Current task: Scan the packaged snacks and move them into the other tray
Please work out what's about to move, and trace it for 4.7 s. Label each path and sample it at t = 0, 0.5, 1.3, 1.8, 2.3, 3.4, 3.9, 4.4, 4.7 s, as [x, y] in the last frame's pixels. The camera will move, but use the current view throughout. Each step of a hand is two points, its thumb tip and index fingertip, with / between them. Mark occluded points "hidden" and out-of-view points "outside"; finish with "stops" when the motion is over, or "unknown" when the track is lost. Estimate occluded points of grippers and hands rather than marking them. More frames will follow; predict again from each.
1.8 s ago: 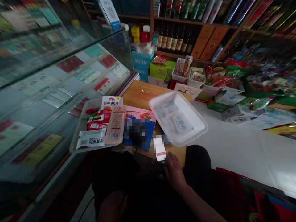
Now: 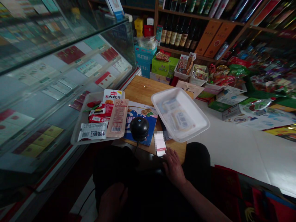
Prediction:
white snack packet: [93, 131] [93, 131] [93, 131] [92, 133] [94, 132] [85, 132] [115, 116] [136, 108] [143, 109]
left hand: [126, 188]/[123, 195] [125, 189]/[123, 195] [110, 166]/[112, 172] [75, 140]/[70, 134] [76, 138]/[75, 134] [54, 139]/[62, 135] [96, 120]/[98, 117] [123, 109]/[123, 112] [131, 107]/[131, 110]
right hand: [166, 162]/[163, 157] [166, 163]/[163, 158] [141, 157]/[135, 148] [100, 140]/[100, 133] [99, 140]/[102, 134] [103, 125]/[100, 124] [130, 111]/[126, 110] [151, 105]/[148, 106] [157, 106]/[155, 108]

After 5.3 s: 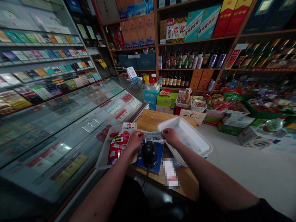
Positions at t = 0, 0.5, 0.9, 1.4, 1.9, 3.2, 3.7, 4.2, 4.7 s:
white snack packet: [154, 137] [160, 134] [171, 134] [185, 144] [186, 149] [186, 149] hidden hidden hidden
pale pink snack packet: [133, 154] [133, 154] [133, 154] [133, 154] [133, 154] [133, 145] [133, 135] [144, 123] [148, 127]
left hand: [145, 136]/[145, 138] [151, 132]/[151, 132] [162, 135]/[162, 134] [175, 145]/[174, 142] [177, 148]/[176, 144] [123, 153]/[126, 151] unknown
right hand: [164, 135]/[162, 137] [169, 131]/[168, 132] [180, 129]/[179, 131] [191, 136]/[190, 137] [190, 137]/[191, 138] unknown

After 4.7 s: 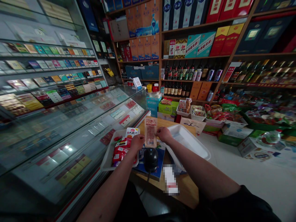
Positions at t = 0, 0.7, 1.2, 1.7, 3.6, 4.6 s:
pale pink snack packet: [151, 132] [151, 135] [152, 135] [156, 131] [180, 156] [180, 156]
left hand: [144, 139]/[146, 139] [145, 141]/[147, 142] [145, 142]/[147, 142] [149, 138]/[151, 137] [166, 145]/[166, 144] [117, 149]/[117, 147]
right hand: [157, 134]/[157, 135] [158, 137]/[157, 138] [158, 137]/[158, 138] [162, 133]/[162, 135] [169, 139]/[170, 139] [131, 155]/[131, 154]

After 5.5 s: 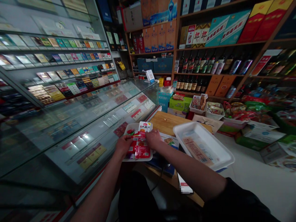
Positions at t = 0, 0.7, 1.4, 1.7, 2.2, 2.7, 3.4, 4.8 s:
thin red snack packet: [138, 139] [162, 136] [167, 140] [170, 141] [180, 138] [192, 145] [203, 160] [211, 157]
left hand: [134, 139]/[133, 138] [155, 138]/[156, 139] [160, 139]/[162, 140] [164, 138]/[164, 139] [174, 139]/[175, 140] [188, 146]/[189, 148] [199, 156]/[197, 157] [128, 140]/[129, 138]
right hand: [147, 140]/[147, 137] [174, 137]/[173, 135] [180, 143]/[179, 140] [184, 140]/[182, 139] [196, 140]/[191, 138] [207, 144]/[202, 142] [210, 149]/[205, 147] [146, 138]/[147, 137]

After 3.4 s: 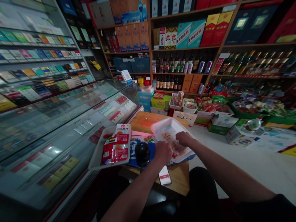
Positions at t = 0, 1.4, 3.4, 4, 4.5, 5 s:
small black and yellow snack packet: [111, 140] [110, 141] [124, 140] [142, 138] [145, 139] [144, 140]
left hand: [170, 149]/[170, 150] [101, 147]/[103, 144] [120, 141]/[120, 142] [136, 137]/[137, 138] [139, 139]/[141, 138] [139, 140]/[141, 139]
right hand: [181, 141]/[177, 140] [122, 141]/[123, 139] [133, 137]/[133, 138] [149, 137]/[148, 138] [152, 139]/[152, 139] [152, 138]/[152, 139]

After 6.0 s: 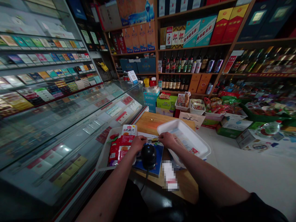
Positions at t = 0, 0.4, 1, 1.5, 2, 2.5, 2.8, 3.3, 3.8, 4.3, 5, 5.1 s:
small black and yellow snack packet: [153, 141] [153, 141] [153, 140] [155, 140] [164, 135] [176, 139] [180, 144] [181, 148] [180, 149] stops
left hand: [146, 141]/[147, 140] [148, 141]/[148, 141] [147, 141]/[148, 141] [148, 139]/[149, 139] [158, 136]/[159, 137] [170, 141]/[172, 142] [175, 146]/[175, 146] [179, 152]/[179, 149] [148, 154]/[146, 150] [145, 157]/[144, 151] [148, 163]/[144, 157] [142, 163]/[140, 161]
right hand: [160, 140]/[159, 140] [161, 139]/[160, 139] [161, 140]/[160, 141] [162, 138]/[161, 139] [171, 133]/[170, 135] [183, 136]/[180, 136] [186, 140]/[184, 140] [186, 140]/[184, 139] [166, 147]/[164, 148] [154, 157]/[154, 158] [155, 154]/[153, 153] [155, 154]/[154, 155]

